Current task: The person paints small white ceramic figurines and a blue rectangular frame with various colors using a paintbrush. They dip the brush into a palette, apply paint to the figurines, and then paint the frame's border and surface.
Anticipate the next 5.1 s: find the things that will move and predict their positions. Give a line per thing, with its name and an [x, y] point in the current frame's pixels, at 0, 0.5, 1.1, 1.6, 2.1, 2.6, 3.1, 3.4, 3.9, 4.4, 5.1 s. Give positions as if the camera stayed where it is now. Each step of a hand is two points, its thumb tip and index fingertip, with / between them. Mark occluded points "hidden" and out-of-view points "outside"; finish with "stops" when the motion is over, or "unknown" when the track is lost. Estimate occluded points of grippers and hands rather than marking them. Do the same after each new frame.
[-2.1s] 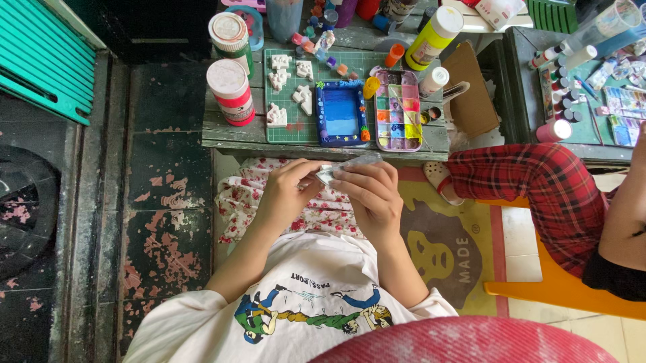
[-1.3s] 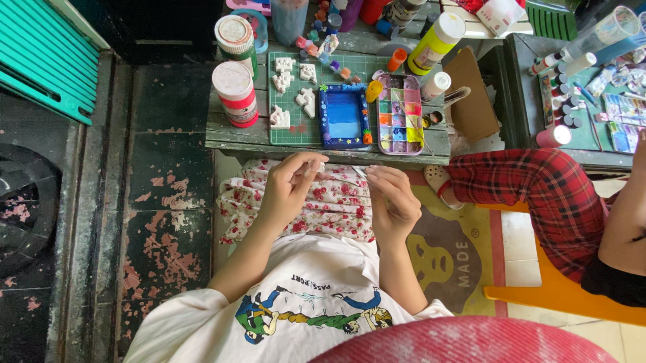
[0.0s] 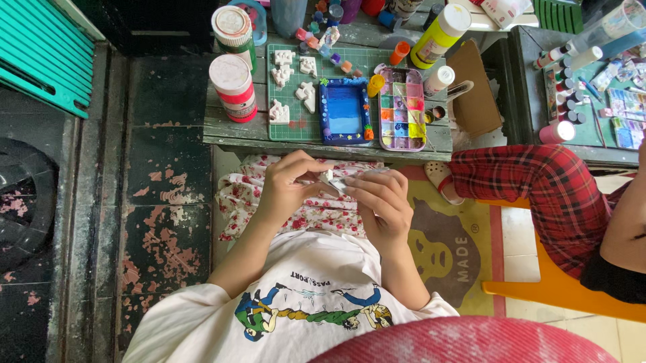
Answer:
gray sandpaper sheet: [351, 182] [358, 180] [359, 175] [370, 170] [381, 49] [361, 31] [362, 15] stops
tiny white ceramic piece: [327, 175] [326, 177] [328, 174] [325, 170] [317, 117] [309, 96] [316, 104] [323, 117] [297, 103] [286, 101] [285, 102]
left hand: [333, 187]/[332, 164] [329, 187]/[328, 168] [329, 183]/[328, 166] [326, 177]/[328, 158] [314, 125]/[316, 105] [299, 105]/[296, 77] [304, 116]/[305, 100] [289, 121]/[283, 107] [277, 113]/[273, 90] [270, 113]/[269, 90] [268, 112]/[268, 89]
right hand: [356, 194]/[351, 190] [354, 199]/[346, 194] [354, 195]/[344, 187] [378, 180]/[369, 178] [378, 55]/[377, 45] [353, 39]/[351, 21] [316, 108]/[312, 98] [324, 122]/[328, 114] [298, 109]/[298, 98] [295, 110]/[284, 91] [290, 109]/[288, 97]

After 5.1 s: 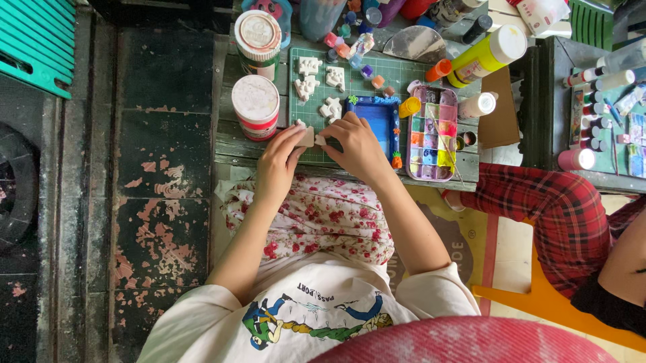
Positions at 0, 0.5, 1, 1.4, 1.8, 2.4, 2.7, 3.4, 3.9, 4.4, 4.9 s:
tiny white ceramic piece: [320, 140] [320, 141] [319, 141] [323, 142] [326, 141] [381, 142] [380, 152] [328, 150] [321, 150] stops
left hand: [300, 150]/[303, 127] [301, 150]/[303, 128] [300, 149]/[302, 129] [299, 151]/[301, 130] [303, 153]/[300, 127] [319, 152]/[308, 120] [318, 156]/[312, 121] [305, 155]/[309, 126] stops
right hand: [326, 148]/[324, 135] [321, 150]/[324, 135] [322, 149]/[321, 132] [322, 154]/[325, 131] [327, 150]/[331, 139] [378, 148]/[384, 137] [377, 161]/[382, 142] [319, 157]/[336, 143] [325, 157]/[329, 149] stops

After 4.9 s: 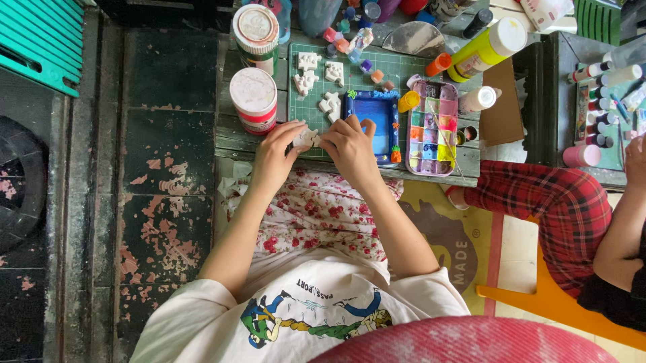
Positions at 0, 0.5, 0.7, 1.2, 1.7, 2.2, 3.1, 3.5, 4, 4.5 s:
gray sandpaper sheet: [414, 38] [414, 38] [414, 38] [414, 38] [414, 38] [401, 39] [382, 202] [380, 210] stops
tiny white ceramic piece: [317, 140] [327, 140] [337, 146] [340, 160] [338, 153] [333, 142] [370, 173] [369, 178] [368, 187] [370, 187]
left hand: [301, 149]/[304, 124] [304, 146]/[300, 121] [309, 143]/[308, 119] [339, 160]/[340, 152] [336, 152]/[342, 144] [333, 149]/[336, 134] [362, 177]/[365, 167] [360, 184]/[369, 175] stops
right hand: [321, 143]/[324, 140] [335, 148]/[336, 140] [344, 152]/[342, 144] [347, 168]/[345, 159] [353, 161]/[344, 156] [415, 49]/[418, 29] [392, 197]/[405, 185] [390, 204]/[396, 192] [387, 201]/[389, 182] [390, 204]/[393, 185]

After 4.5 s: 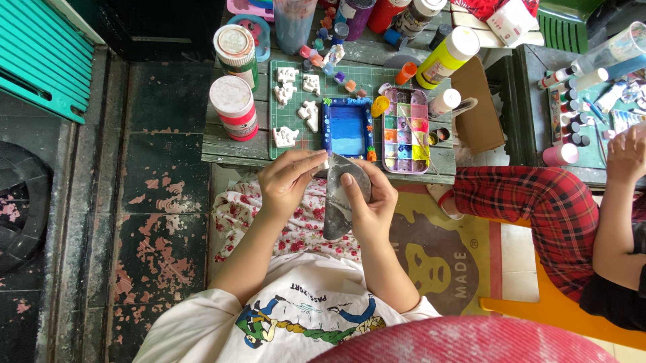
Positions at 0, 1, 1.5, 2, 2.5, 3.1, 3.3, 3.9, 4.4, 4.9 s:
gray sandpaper sheet: [342, 195] [342, 196] [348, 202] [343, 194] [342, 194] [406, 63] [371, 59] [361, 60] stops
tiny white ceramic piece: [325, 161] [323, 164] [326, 163] [325, 164] [326, 165] [309, 145] [298, 133] [310, 128] [297, 131] [290, 132]
left hand: [318, 163]/[322, 152] [318, 166]/[320, 155] [317, 165]/[320, 156] [314, 168]/[319, 158] [319, 166]/[323, 157] [307, 152]/[304, 137] [295, 142]/[296, 127] [298, 142]/[292, 123] [279, 142]/[283, 118] [277, 141]/[279, 119]
right hand: [345, 178]/[349, 162] [343, 178]/[348, 161] [349, 181]/[349, 163] [345, 179]/[350, 165] [345, 176]/[348, 161] [391, 64]/[405, 45] [361, 57]/[375, 27] [316, 137]/[312, 122] [296, 141]/[298, 128] [294, 139]/[297, 130]

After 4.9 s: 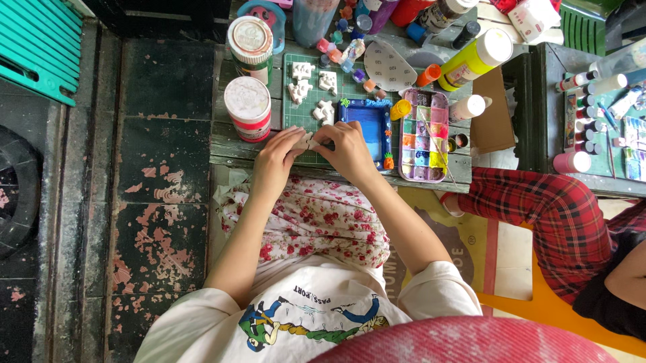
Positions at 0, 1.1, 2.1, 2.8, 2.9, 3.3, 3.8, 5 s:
gray sandpaper sheet: [388, 66] [396, 43] [402, 35] stops
thin paintbrush: [435, 146] [435, 146] [435, 146] [438, 139] [437, 140] [471, 160] [467, 179] [443, 133]
strip of small paint pots: [352, 70] [352, 70] [352, 70] [352, 70] [352, 70] [352, 70] [352, 70] [359, 120]
left hand: [297, 151]/[302, 130] [322, 153]/[323, 133] [350, 180]/[364, 166] [358, 171]/[361, 150] [359, 170]/[360, 150] [362, 167]/[362, 148] [368, 132]/[370, 117] [378, 120]/[396, 119]
right hand: [316, 150]/[319, 141] [424, 45]/[431, 31] [426, 179]/[440, 166] [455, 148]/[458, 146] [455, 147]/[460, 145] [492, 172]/[491, 170] [495, 212]/[487, 199] [470, 172]/[447, 156]

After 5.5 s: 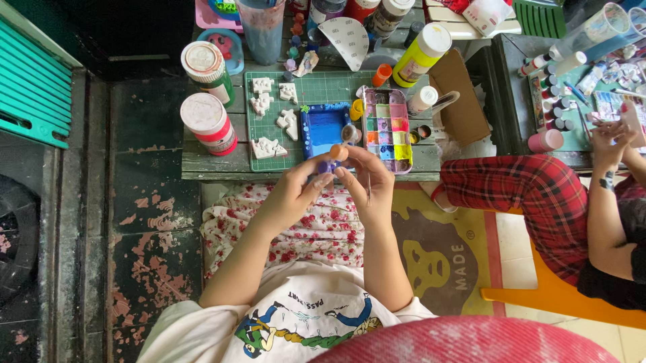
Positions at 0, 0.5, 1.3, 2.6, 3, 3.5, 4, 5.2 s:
thin paintbrush: [365, 146] [366, 159] [374, 167] [380, 171] [419, 194] [382, 222] [372, 229] [372, 217]
strip of small paint pots: [328, 165] [331, 178] [324, 179] [336, 213] [335, 203] [338, 198] [336, 195] [329, 192]
left hand: [326, 180]/[332, 158] [330, 187]/[325, 166] [307, 165]/[330, 169] [322, 182]/[347, 225] [313, 181]/[345, 196] [313, 180]/[342, 201] [309, 183]/[340, 195] [302, 185]/[339, 182]
right hand: [338, 171]/[346, 147] [337, 185]/[346, 165] [357, 182]/[360, 162] [368, 197]/[383, 191] [433, 202]/[417, 191] [391, 226]/[390, 226] [374, 227]/[377, 229] [377, 222]/[374, 218]

